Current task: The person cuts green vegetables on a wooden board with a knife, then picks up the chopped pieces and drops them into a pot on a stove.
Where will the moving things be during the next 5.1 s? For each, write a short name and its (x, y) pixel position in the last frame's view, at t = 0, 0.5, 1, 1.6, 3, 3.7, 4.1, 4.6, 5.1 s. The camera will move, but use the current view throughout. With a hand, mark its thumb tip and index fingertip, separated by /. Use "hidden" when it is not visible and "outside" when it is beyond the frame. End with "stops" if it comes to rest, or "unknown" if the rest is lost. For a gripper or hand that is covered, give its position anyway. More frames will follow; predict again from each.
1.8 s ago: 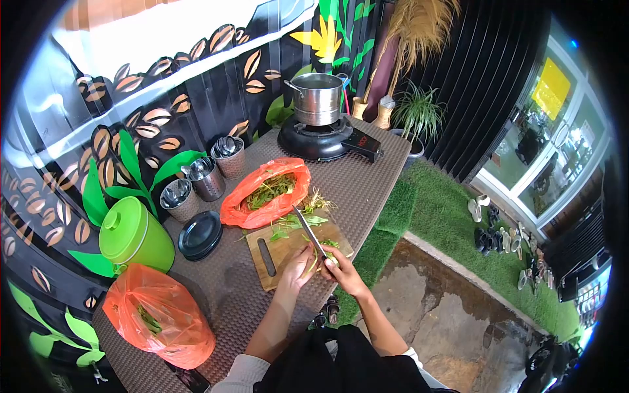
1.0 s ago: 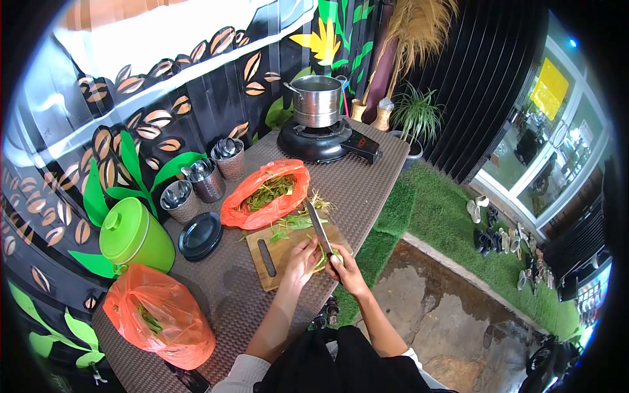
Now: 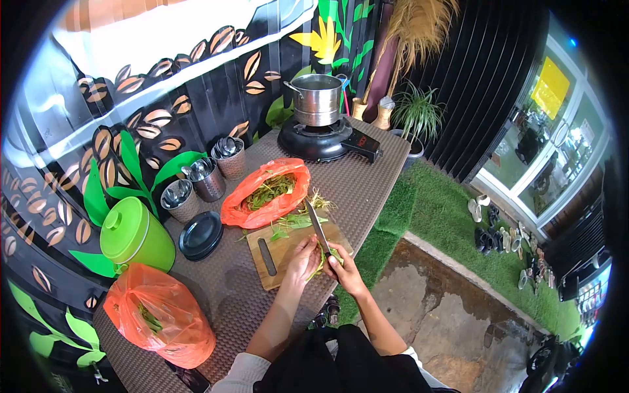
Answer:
kitchen knife with black handle: (321, 238) (318, 239) (321, 237) (316, 232) (291, 247) (314, 254) (321, 254) (319, 254) (316, 250)
bunch of green vegetable stems: (321, 263) (321, 262) (324, 259) (319, 256) (290, 259) (300, 257) (302, 255) stops
left hand: (312, 236)/(316, 236) (312, 238)/(316, 239) (313, 236)/(316, 235) (311, 234)/(313, 233) (256, 235)/(257, 232) (304, 256)/(303, 253) (305, 256)/(304, 254) (312, 255)/(311, 252) (310, 255)/(311, 252)
right hand: (329, 255)/(324, 241) (325, 254)/(323, 242) (328, 251)/(325, 240) (323, 245)/(323, 235) (299, 244)/(282, 256) (326, 272)/(329, 265) (329, 268)/(335, 265) (323, 270)/(331, 269) (319, 263)/(327, 260)

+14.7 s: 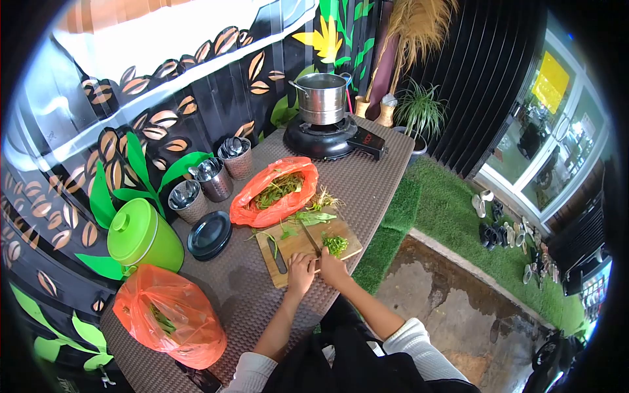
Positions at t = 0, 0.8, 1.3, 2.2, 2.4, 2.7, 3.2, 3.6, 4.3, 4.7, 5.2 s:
right hand: (323, 259)/(327, 253) (323, 262)/(327, 255) (318, 264)/(325, 261) (321, 264)/(324, 257) (318, 268)/(324, 263) (322, 267)/(330, 260) (321, 264)/(326, 258) (319, 263)/(324, 258) (318, 265)/(322, 260) stops

